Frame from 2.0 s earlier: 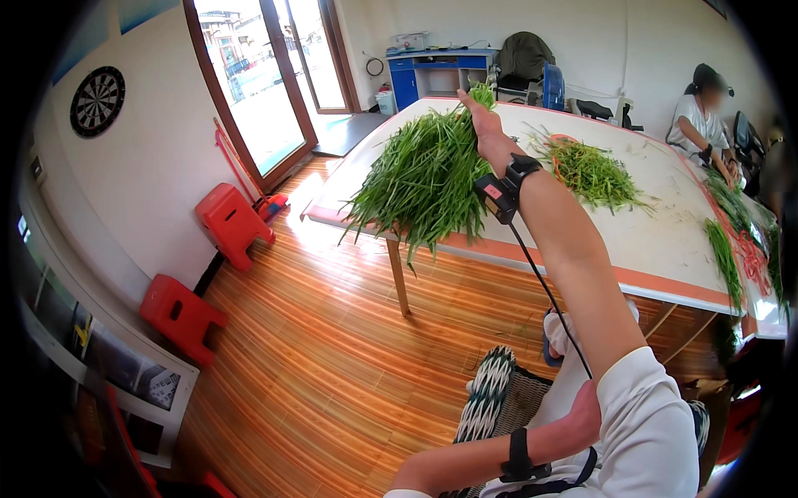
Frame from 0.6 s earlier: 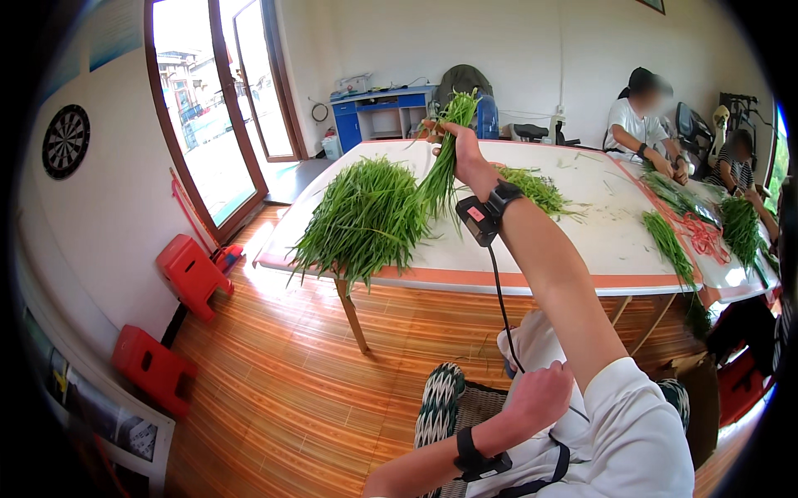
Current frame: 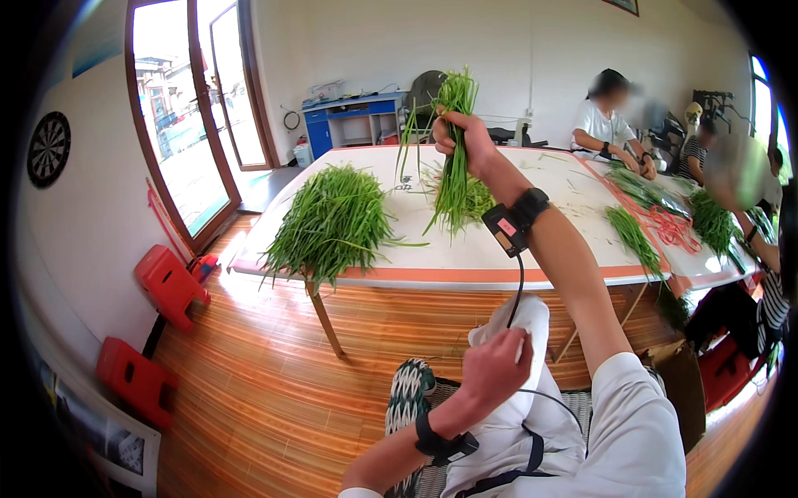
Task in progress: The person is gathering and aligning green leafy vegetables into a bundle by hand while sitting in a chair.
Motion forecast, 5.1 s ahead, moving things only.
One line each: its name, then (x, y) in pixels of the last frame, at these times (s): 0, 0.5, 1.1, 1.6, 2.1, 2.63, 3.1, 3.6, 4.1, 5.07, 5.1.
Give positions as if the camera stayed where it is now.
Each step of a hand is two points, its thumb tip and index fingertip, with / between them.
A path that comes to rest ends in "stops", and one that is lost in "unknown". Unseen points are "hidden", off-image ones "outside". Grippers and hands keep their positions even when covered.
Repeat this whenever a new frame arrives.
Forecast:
bunch of green leafy stalks: (454, 143) (592, 254) (558, 375) (523, 387) (535, 400) (505, 372) (530, 397) (526, 389) (493, 363) (534, 399) (535, 398)
few green stalks: hidden hidden hidden hidden hidden (616, 381) (572, 383) (569, 371) (601, 435) (563, 401) (563, 401)
left hand: (526, 339)/(524, 340) (545, 277)/(526, 249) (569, 355)/(574, 349) (540, 364)/(548, 368) (558, 392)/(554, 401) (525, 354)/(524, 361) (553, 397)/(549, 399) (549, 378)/(544, 386) (512, 341)/(509, 349) (553, 392)/(556, 389) (553, 393)/(556, 388)
right hand: (442, 112)/(436, 113) (578, 233)/(569, 231) (549, 378)/(558, 361) (566, 386)/(571, 347) (576, 371)/(567, 376) (632, 349)/(617, 353) (582, 373)/(575, 355) (577, 364)/(573, 363) (613, 418)/(606, 414) (575, 384)/(566, 379) (574, 384)/(566, 380)

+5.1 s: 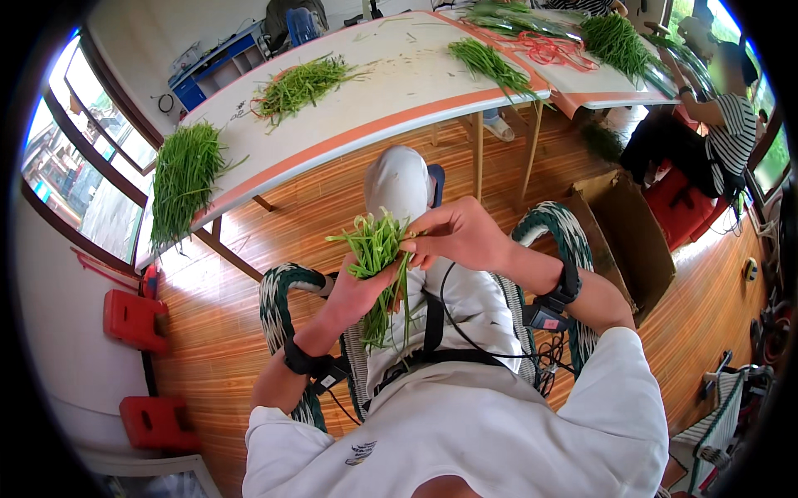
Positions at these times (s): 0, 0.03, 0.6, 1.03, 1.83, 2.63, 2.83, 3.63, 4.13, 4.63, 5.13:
bunch of green leafy stalks: (377, 271) (377, 270) (348, 251) (359, 270) (376, 276) (332, 247) (348, 257) (367, 271) (376, 276) (360, 266) (363, 269)
few green stalks: (405, 268) (405, 267) (424, 280) (405, 265) (406, 266) (474, 330) (418, 300) (399, 248) (409, 244) (439, 222) (446, 224)
left hand: (398, 259)/(403, 253) (398, 259)/(403, 253) (363, 224)/(367, 232) (385, 265)/(389, 266) (394, 279)/(404, 273) (341, 215)/(354, 223) (372, 234)/(385, 244) (398, 262)/(391, 263) (407, 262)/(406, 256) (382, 244)/(381, 245) (390, 259)/(388, 253)
right hand: (410, 244)/(401, 239) (411, 244)/(403, 241) (445, 244)/(435, 242) (423, 237)/(401, 203) (423, 248)/(412, 238) (471, 299)/(462, 296) (432, 276)/(423, 273) (414, 232)/(402, 210) (407, 239)/(403, 255) (467, 168)/(451, 181) (432, 200)/(424, 212)

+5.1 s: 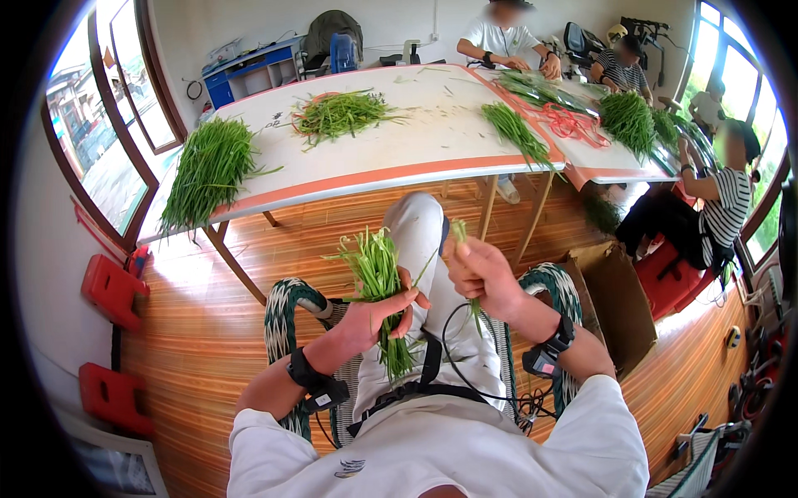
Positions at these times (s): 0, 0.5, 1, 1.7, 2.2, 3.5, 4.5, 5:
bunch of green leafy stalks: (384, 296) (389, 300) (386, 294) (384, 295) (391, 301) (389, 302) (381, 290) (398, 319)
few green stalks: (468, 268) (465, 283) (493, 256) (494, 247) (473, 267) (521, 121) hidden hidden
left hand: (411, 291)/(409, 286) (416, 297)/(413, 290) (414, 291)/(420, 289) (414, 289)/(417, 291) (420, 299)/(423, 301) (420, 301)/(421, 303) (412, 288)/(417, 291) (432, 321)/(433, 321)
right hand: (460, 245)/(449, 255) (440, 263)/(434, 275) (482, 220)/(482, 246) (490, 212)/(483, 232) (458, 245)/(450, 261) (511, 109)/(521, 114) (446, 228)/(449, 231) (425, 302)/(427, 300)

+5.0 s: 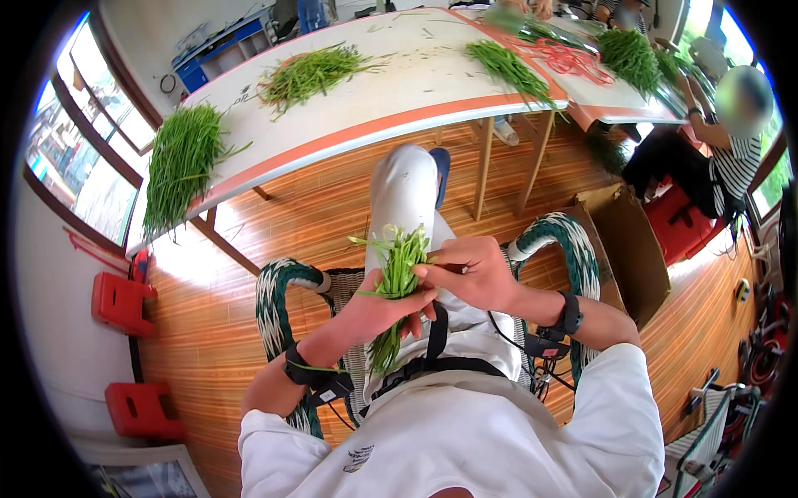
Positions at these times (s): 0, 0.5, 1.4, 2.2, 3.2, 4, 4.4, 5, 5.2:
bunch of green leafy stalks: (394, 293) (384, 273) (381, 275) (387, 278) (374, 268) (374, 267) (384, 270) (359, 256) (356, 247)
few green stalks: hidden hidden (446, 234) (440, 235) (439, 223) (428, 274) (429, 261) (511, 192) (501, 227)
left hand: (432, 291)/(434, 290) (411, 255)/(424, 252) (400, 257)/(417, 255) (422, 270)/(426, 267) (396, 247)/(405, 266) (394, 245)/(403, 267) (412, 260)/(418, 260) (379, 233)/(390, 254) (364, 222)/(382, 245)
right hand: (422, 271)/(425, 268) (439, 246)/(430, 246) (447, 233)/(448, 240) (458, 209)/(457, 225) (459, 210)/(458, 223) (436, 255)/(421, 239) (437, 249)/(428, 242) (551, 155)/(539, 160) (504, 199)/(492, 200)

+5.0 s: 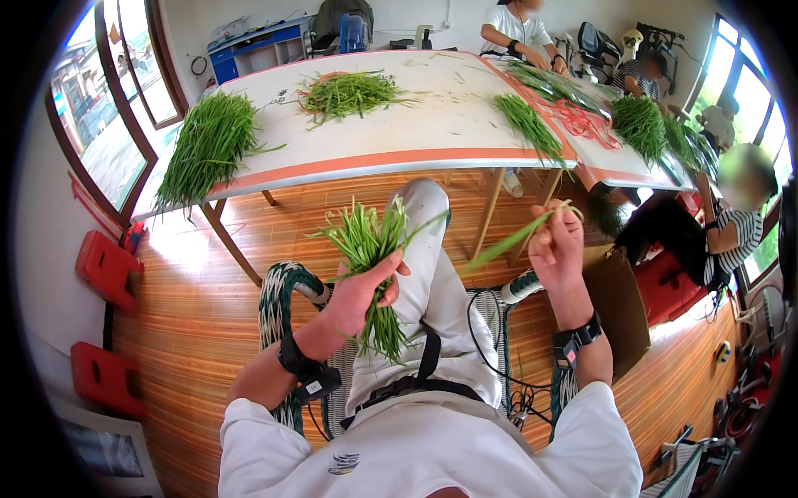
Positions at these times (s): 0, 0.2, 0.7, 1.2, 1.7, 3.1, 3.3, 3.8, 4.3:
bunch of green leafy stalks: (374, 271) (373, 263) (397, 293) (398, 297) (395, 289) (384, 284) (391, 290) (398, 305) (392, 294)
few green stalks: (517, 237) (505, 265) (438, 284) (462, 259) (559, 166) hidden hidden hidden hidden
left hand: (396, 254)/(402, 275) (384, 242)/(396, 266) (414, 281)/(421, 305) (419, 288)/(425, 306) (416, 279)/(417, 294) (409, 276)/(415, 287) (423, 281)/(427, 292) (433, 300)/(437, 299) (419, 284)/(425, 285)
right hand: (556, 208)/(545, 212) (511, 241)/(501, 241) (452, 271)/(440, 264) (482, 238)/(473, 241) (571, 135)/(567, 136) (460, 230)/(455, 225) (451, 273)/(442, 256) (442, 293)/(437, 287) (453, 274)/(445, 271)

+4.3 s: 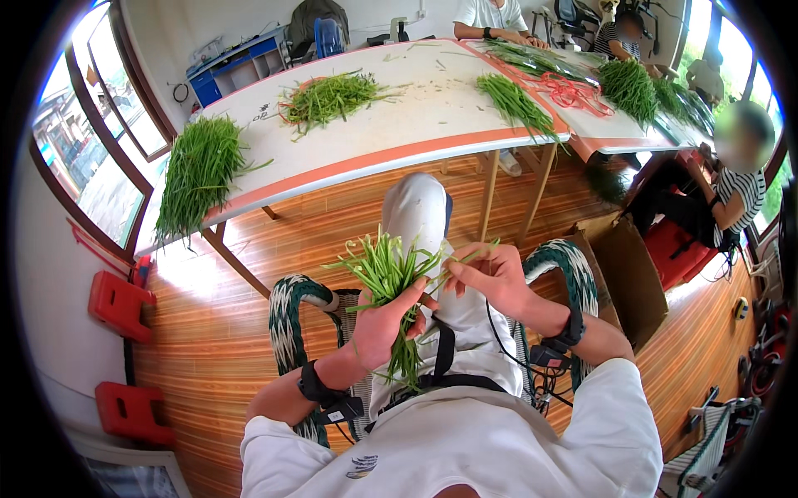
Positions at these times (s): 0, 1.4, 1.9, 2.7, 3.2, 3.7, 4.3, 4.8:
bunch of green leafy stalks: (397, 296) (397, 295) (400, 295) (403, 301) (404, 303) (397, 296) (390, 292) (378, 279)
few green stalks: hidden hidden hidden hidden (441, 273) (445, 266) (471, 237) (529, 236)
left hand: (422, 283)/(428, 283) (417, 278)/(434, 273) (417, 280)/(438, 280) (423, 286)/(434, 297) (424, 287)/(437, 288) (417, 279)/(431, 283) (410, 272)/(423, 273) (397, 259)/(410, 259)
right hand: (454, 269)/(447, 266) (438, 292)/(442, 304) (431, 289)/(444, 293) (454, 266)/(449, 260) (457, 266)/(450, 261) (477, 242)/(470, 238) (514, 203)/(505, 205) (584, 180)/(569, 182)

